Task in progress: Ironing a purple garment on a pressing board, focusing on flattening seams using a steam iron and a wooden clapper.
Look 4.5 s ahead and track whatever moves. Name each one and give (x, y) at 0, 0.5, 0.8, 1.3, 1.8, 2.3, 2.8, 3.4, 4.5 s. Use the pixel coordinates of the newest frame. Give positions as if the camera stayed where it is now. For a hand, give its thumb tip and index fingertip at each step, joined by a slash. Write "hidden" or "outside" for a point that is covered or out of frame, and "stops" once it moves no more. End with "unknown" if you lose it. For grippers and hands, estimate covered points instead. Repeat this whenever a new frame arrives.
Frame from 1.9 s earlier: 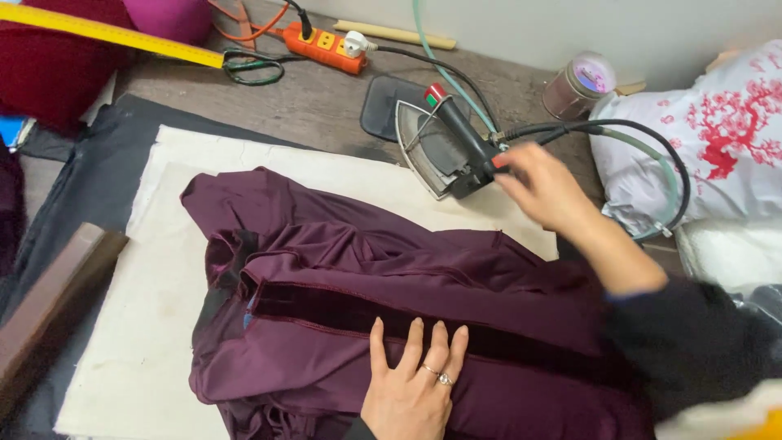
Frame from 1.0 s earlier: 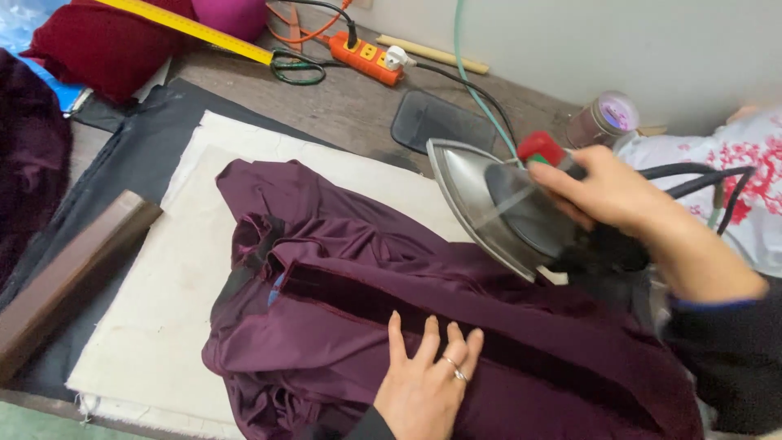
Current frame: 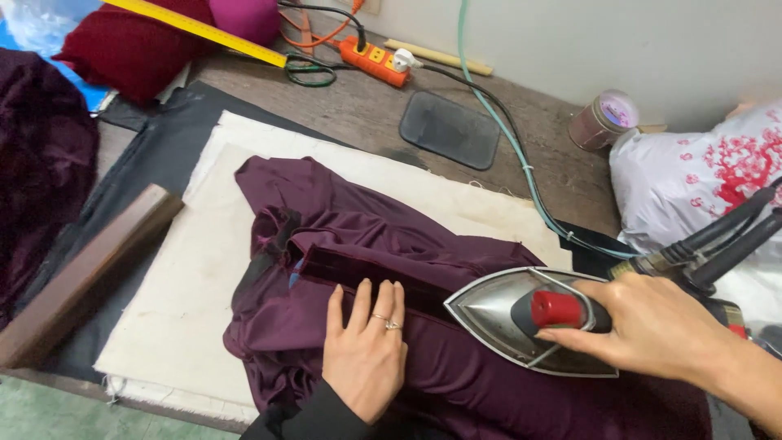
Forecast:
steam iron: (547, 320) (471, 285) (415, 268) (335, 258) (516, 308) (642, 274) (469, 161) (457, 150) (457, 150)
wooden clapper: (88, 276) (88, 276) (88, 276) (88, 276) (104, 255) (301, 249) (229, 221) (89, 291) hidden
left hand: (400, 335)/(398, 283) (344, 315)/(331, 263) (314, 309)/(300, 265) (173, 318)/(154, 286) (115, 281)/(75, 252) (298, 285)/(306, 225) (250, 241)/(228, 200) (202, 256)/(193, 253) (184, 243)/(185, 237)
right hand: (544, 338)/(586, 325) (461, 297)/(502, 274) (390, 277)/(441, 258) (283, 256)/(348, 230) (503, 322)/(536, 303) (619, 233)/(657, 266) (452, 132)/(484, 118) (617, 234)/(615, 233) (770, 394)/(767, 405)

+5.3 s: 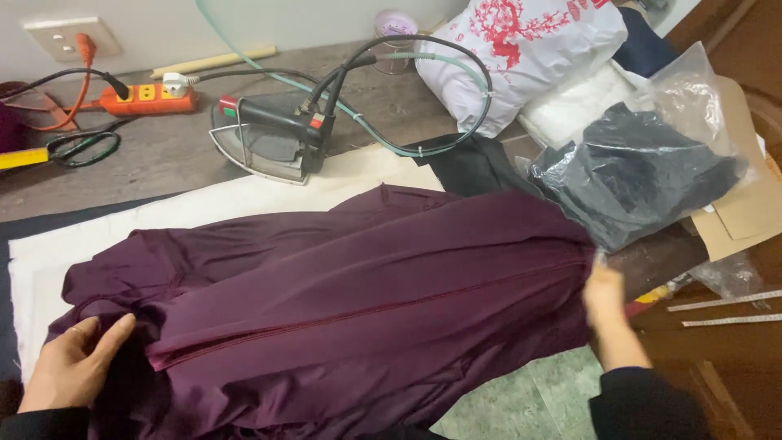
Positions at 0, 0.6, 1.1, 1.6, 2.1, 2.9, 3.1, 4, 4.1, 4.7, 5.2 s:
purple garment with velvet seams: (354, 312) (334, 302) (344, 305) (343, 305) (346, 306) (346, 305) (344, 305) (347, 310) stops
left hand: (131, 320)/(90, 355) (77, 328)/(69, 323) (192, 307)/(198, 301) (192, 309)/(176, 295) (242, 351)/(246, 319) (182, 316)/(182, 304) (181, 318)/(181, 304) (277, 320)/(277, 311) (278, 322)/(278, 309) (285, 334)/(281, 321) (156, 382)/(143, 364)
right hand: (596, 261)/(588, 283) (588, 134)/(605, 166) (533, 199)/(532, 197) (586, 183)/(596, 192) (622, 290)/(626, 298) (553, 196)/(553, 202) (555, 176)/(552, 181) (556, 242)/(546, 237) (565, 240)/(556, 234) (605, 229)/(597, 231) (583, 240)/(577, 236)

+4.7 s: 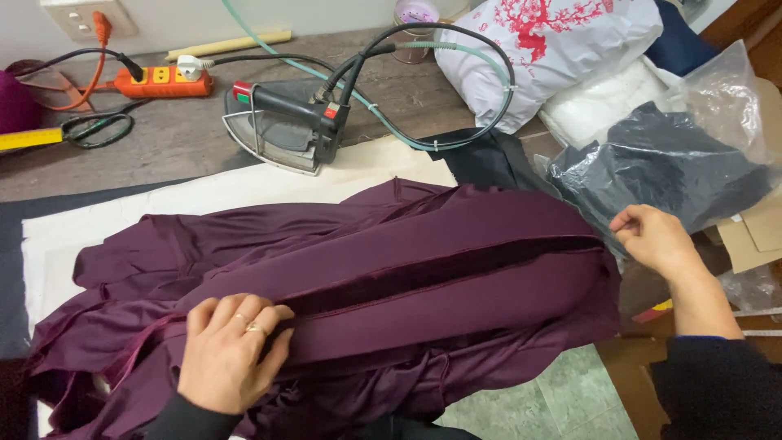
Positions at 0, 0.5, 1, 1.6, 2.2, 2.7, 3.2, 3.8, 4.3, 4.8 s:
steam iron: (281, 127) (281, 127) (281, 127) (281, 127) (281, 127) (281, 127) (285, 129) (569, 201) (625, 270) (529, 276)
purple garment with velvet seams: (348, 306) (349, 304) (348, 306) (346, 304) (329, 313) stops
left hand: (289, 327)/(286, 314) (160, 367)/(148, 348) (318, 326)/(333, 295) (314, 325)/(333, 295) (279, 316)/(294, 294) (269, 323)/(281, 297) (288, 307)/(298, 302) (268, 321)/(278, 297) (263, 339)/(277, 301) (210, 362)/(221, 321)
right hand: (624, 234)/(615, 235) (601, 244)/(595, 240) (606, 230)/(599, 225) (600, 250)/(593, 246) (597, 248)/(590, 219) (355, 124)/(352, 101) (251, 110)/(280, 88) (583, 181)/(594, 183) (636, 258)/(641, 261) (539, 274)/(552, 266)

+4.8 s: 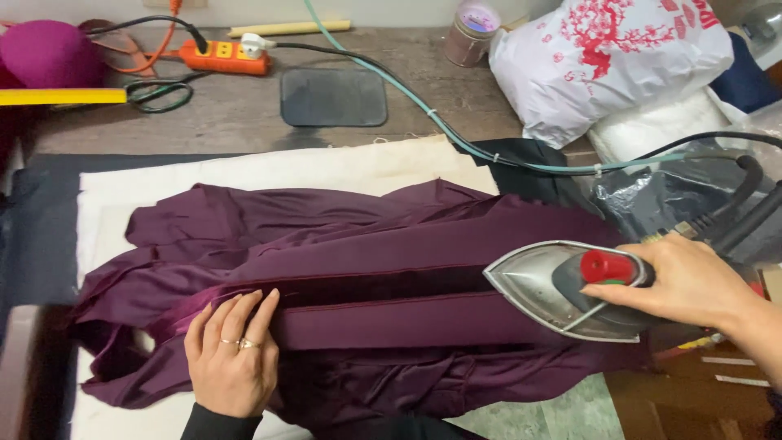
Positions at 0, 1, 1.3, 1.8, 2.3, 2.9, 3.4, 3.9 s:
steam iron: (580, 291) (313, 315) (258, 321) (488, 307) (682, 247) (415, 123) (365, 127) (365, 122)
wooden clapper: (31, 373) (24, 393) (25, 392) (111, 348) (347, 299) (449, 281) (452, 285) (443, 270)
left hand: (259, 331)/(275, 293) (48, 413)/(2, 396) (48, 413)/outside (124, 388)/(75, 350) (373, 323)/(362, 269) (536, 265)/(533, 265) (533, 260)/(530, 271) (466, 310)/(462, 232)
right hand: (588, 291)/(600, 284) (268, 317)/(346, 302) (196, 325)/(293, 294) (459, 298)/(514, 287) (674, 206)/(695, 226) (391, 95)/(400, 94) (364, 108)/(364, 95) (663, 195)/(645, 197)

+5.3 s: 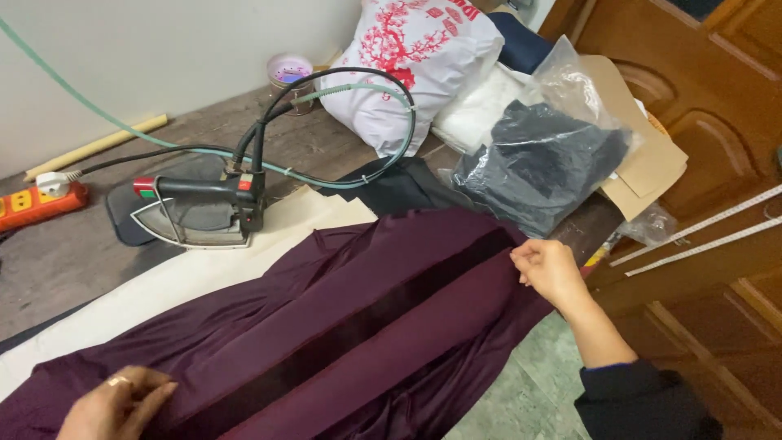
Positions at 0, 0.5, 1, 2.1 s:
purple garment with velvet seams: (318, 342) (317, 351) (304, 359) (334, 336)
right hand: (514, 256)/(512, 263) (456, 273)/(455, 266) (516, 230)/(516, 225) (523, 163)/(513, 155)

